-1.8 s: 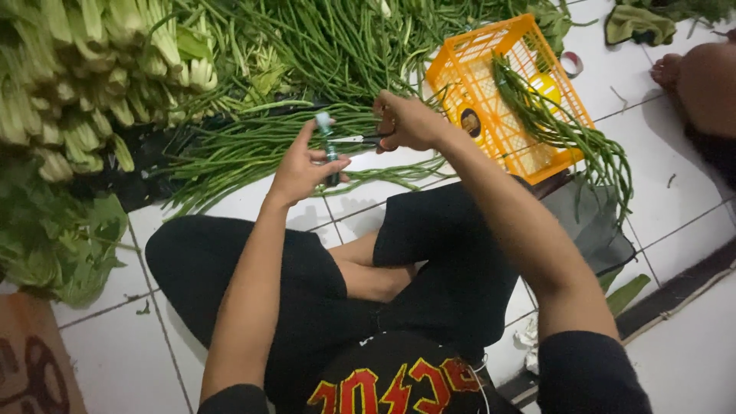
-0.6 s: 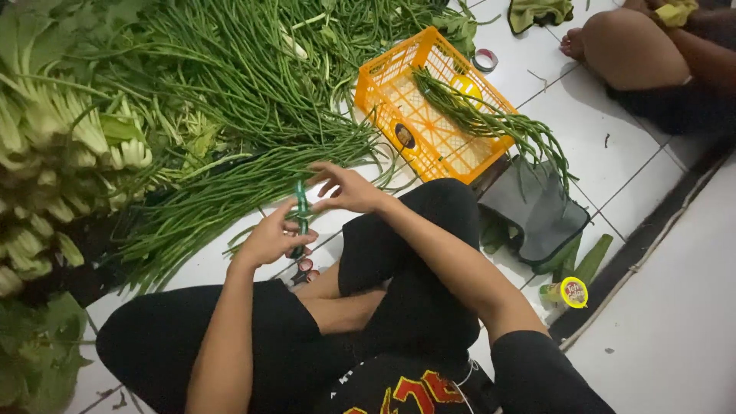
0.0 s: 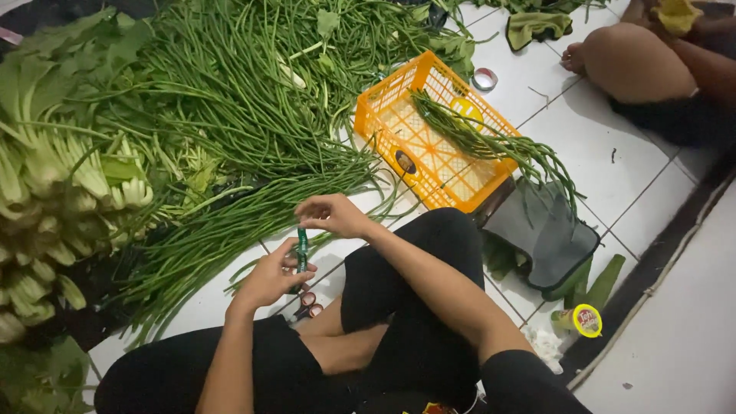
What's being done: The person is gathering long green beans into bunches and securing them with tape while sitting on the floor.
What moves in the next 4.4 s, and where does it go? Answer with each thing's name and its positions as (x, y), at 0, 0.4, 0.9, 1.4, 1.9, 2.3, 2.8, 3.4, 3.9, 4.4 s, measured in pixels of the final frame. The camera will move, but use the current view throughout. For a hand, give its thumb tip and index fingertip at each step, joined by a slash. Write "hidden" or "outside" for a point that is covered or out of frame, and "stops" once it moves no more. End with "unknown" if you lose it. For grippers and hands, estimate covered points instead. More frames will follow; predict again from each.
green tape roll: (302, 253) (299, 256) (269, 276) (238, 296) (209, 315) stops
strip of green tape: hidden (303, 232) (313, 206) (317, 196) (317, 194) (316, 195) (286, 210) hidden hidden (231, 194)
bunch of long green beans: (313, 243) (313, 243) (313, 243) (313, 243) (317, 241) (317, 240) (357, 231) (326, 249) (336, 255) (332, 255)
left hand: (307, 277)/(306, 245) (304, 277)/(302, 244) (270, 299)/(260, 246) (221, 310)/(219, 308) (282, 281)/(273, 251) (274, 270)/(265, 252) (282, 250)/(283, 245) (322, 263)/(295, 218) (292, 233)/(307, 240) (294, 232)/(302, 250)
right hand: (303, 228)/(297, 214) (305, 219)/(302, 217) (322, 195)/(327, 180) (329, 193)/(337, 176) (325, 203)/(330, 181) (321, 211)/(324, 188) (297, 270)/(290, 231) (301, 250)/(299, 246) (298, 275)/(305, 261) (249, 277)/(230, 221)

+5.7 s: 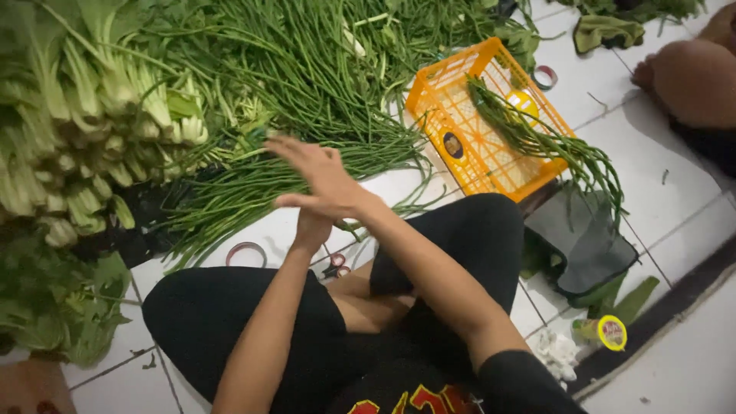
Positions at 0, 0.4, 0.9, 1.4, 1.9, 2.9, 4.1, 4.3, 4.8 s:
strip of green tape: (260, 137) (326, 164) (354, 122) (326, 156) (312, 162) (271, 110) (275, 117) (299, 119) (340, 162)
bunch of long green beans: (359, 224) (343, 215) (350, 180) (334, 210) (338, 207) (329, 217) (336, 218) (333, 214) (332, 196)
left hand: (344, 182)/(344, 204) (307, 175)/(328, 183) (264, 169)/(293, 164) (298, 171)/(302, 162) (292, 172)/(318, 191) (325, 193)/(330, 203) (336, 185)/(338, 183) (319, 183)/(325, 192) (219, 169)/(258, 171)
right hand: (272, 207)/(266, 146) (323, 235)/(322, 196) (371, 179)/(372, 173) (320, 235)/(320, 190) (320, 213)/(314, 190) (304, 194)/(308, 186) (293, 194)/(294, 184) (305, 222)/(292, 153) (357, 203)/(355, 194)

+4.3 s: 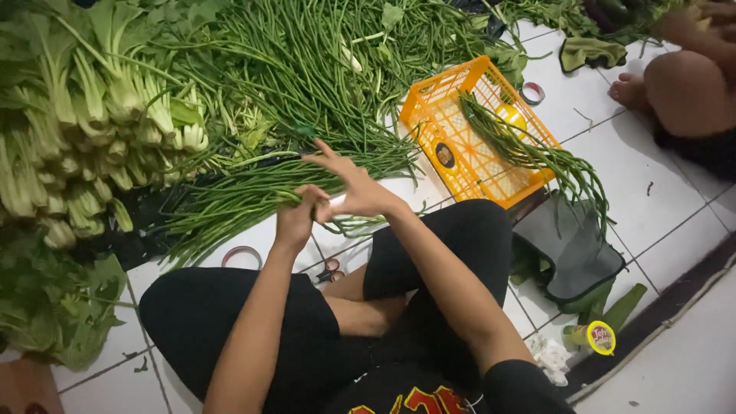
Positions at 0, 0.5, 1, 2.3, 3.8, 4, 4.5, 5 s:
strip of green tape: (306, 131) (342, 174) (346, 166) hidden (315, 190) (294, 207) (291, 194) (295, 197)
bunch of long green beans: (336, 222) (335, 205) (340, 226) (357, 221) (329, 221) (326, 222) (332, 214) (340, 212)
left hand: (323, 192)/(328, 201) (229, 178)/(266, 180) (291, 189)/(317, 199) (310, 192)/(334, 224) (251, 178)/(293, 188) (251, 183)/(292, 183) (251, 179)/(289, 173) (265, 160)/(311, 159)
right hand: (310, 228)/(298, 163) (359, 213)/(357, 205) (343, 250)/(341, 191) (324, 235)/(325, 241) (323, 193)/(324, 160) (299, 205)/(302, 170) (288, 210)/(296, 168) (294, 211)/(303, 166)

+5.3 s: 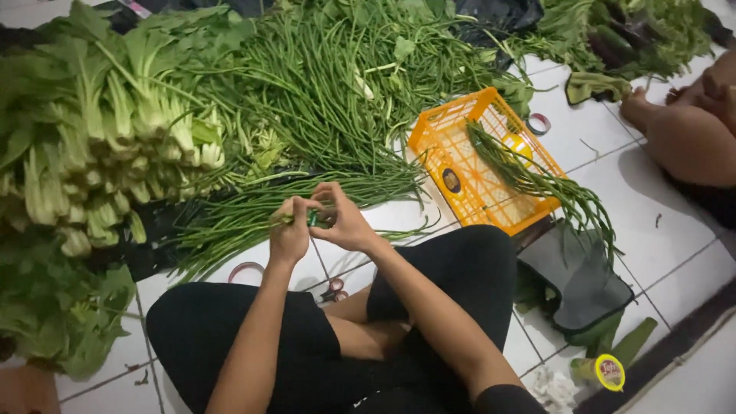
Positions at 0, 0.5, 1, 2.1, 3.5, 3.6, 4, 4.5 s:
strip of green tape: (312, 217) (315, 215) (312, 217) (328, 210) hidden hidden hidden hidden
left hand: (299, 195)/(325, 204) (308, 197)/(315, 216) (303, 192)/(315, 212) (327, 213)/(316, 222) (326, 207)/(316, 213) (325, 207)/(314, 214) (327, 206)/(315, 216) (323, 211)/(317, 219)
right hand: (309, 229)/(316, 191) (309, 226)/(317, 193) (309, 229)/(315, 221) (323, 222)/(334, 224) (320, 216)/(324, 215) (318, 215)/(322, 215) (324, 217)/(324, 219) (326, 222)/(329, 224)

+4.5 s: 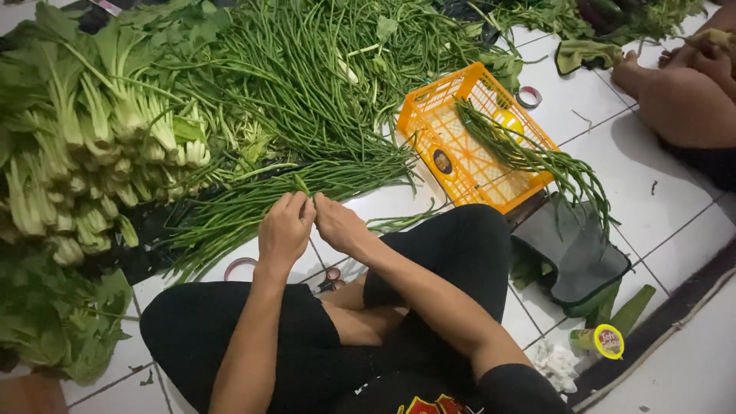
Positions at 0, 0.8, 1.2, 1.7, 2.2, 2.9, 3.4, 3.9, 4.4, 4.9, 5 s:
red-handled scissors: (329, 282) (329, 282) (329, 282) (329, 282) (329, 282) (329, 282) (329, 282) (329, 282) (318, 272) (303, 274) (311, 276)
bunch of long green beans: (351, 223) (345, 223) (302, 221) (437, 167) (485, 165) (531, 163) (527, 157) stops
left hand: (310, 202)/(304, 210) (313, 202)/(305, 212) (244, 188)/(236, 183) (382, 256)/(369, 211) (372, 251)/(367, 224) (367, 260)/(365, 234) (345, 259)/(345, 246) (296, 264)/(280, 259) (264, 252)/(260, 251) (289, 245)/(293, 243) (289, 233)/(292, 234)
right hand: (315, 212)/(319, 214) (306, 215)/(312, 216) (309, 230)/(316, 227) (462, 150)/(432, 145) unknown

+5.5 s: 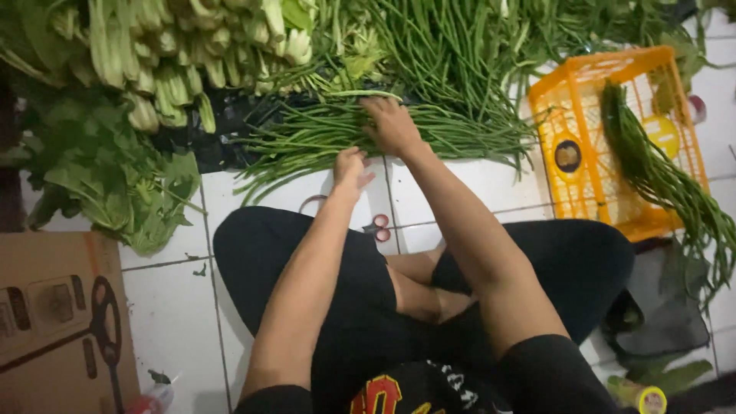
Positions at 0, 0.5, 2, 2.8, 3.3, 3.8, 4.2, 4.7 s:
bunch of long green beans: (385, 133) (382, 139) (376, 130) (372, 135) (373, 126) (395, 119) (410, 137) (391, 149)
left hand: (360, 155)/(355, 149) (355, 147)/(346, 141) (325, 117)/(331, 125) (326, 123)/(331, 133) (326, 94)/(344, 117) (334, 84)/(355, 113) (302, 103)/(327, 131) (275, 114)/(298, 141)
right hand: (368, 133)/(363, 105) (353, 139)/(358, 124) (356, 135)/(358, 127) (353, 117)/(353, 111) (345, 150)/(349, 112) (414, 143)/(408, 122) (469, 163)/(477, 147) (484, 177)/(486, 169)

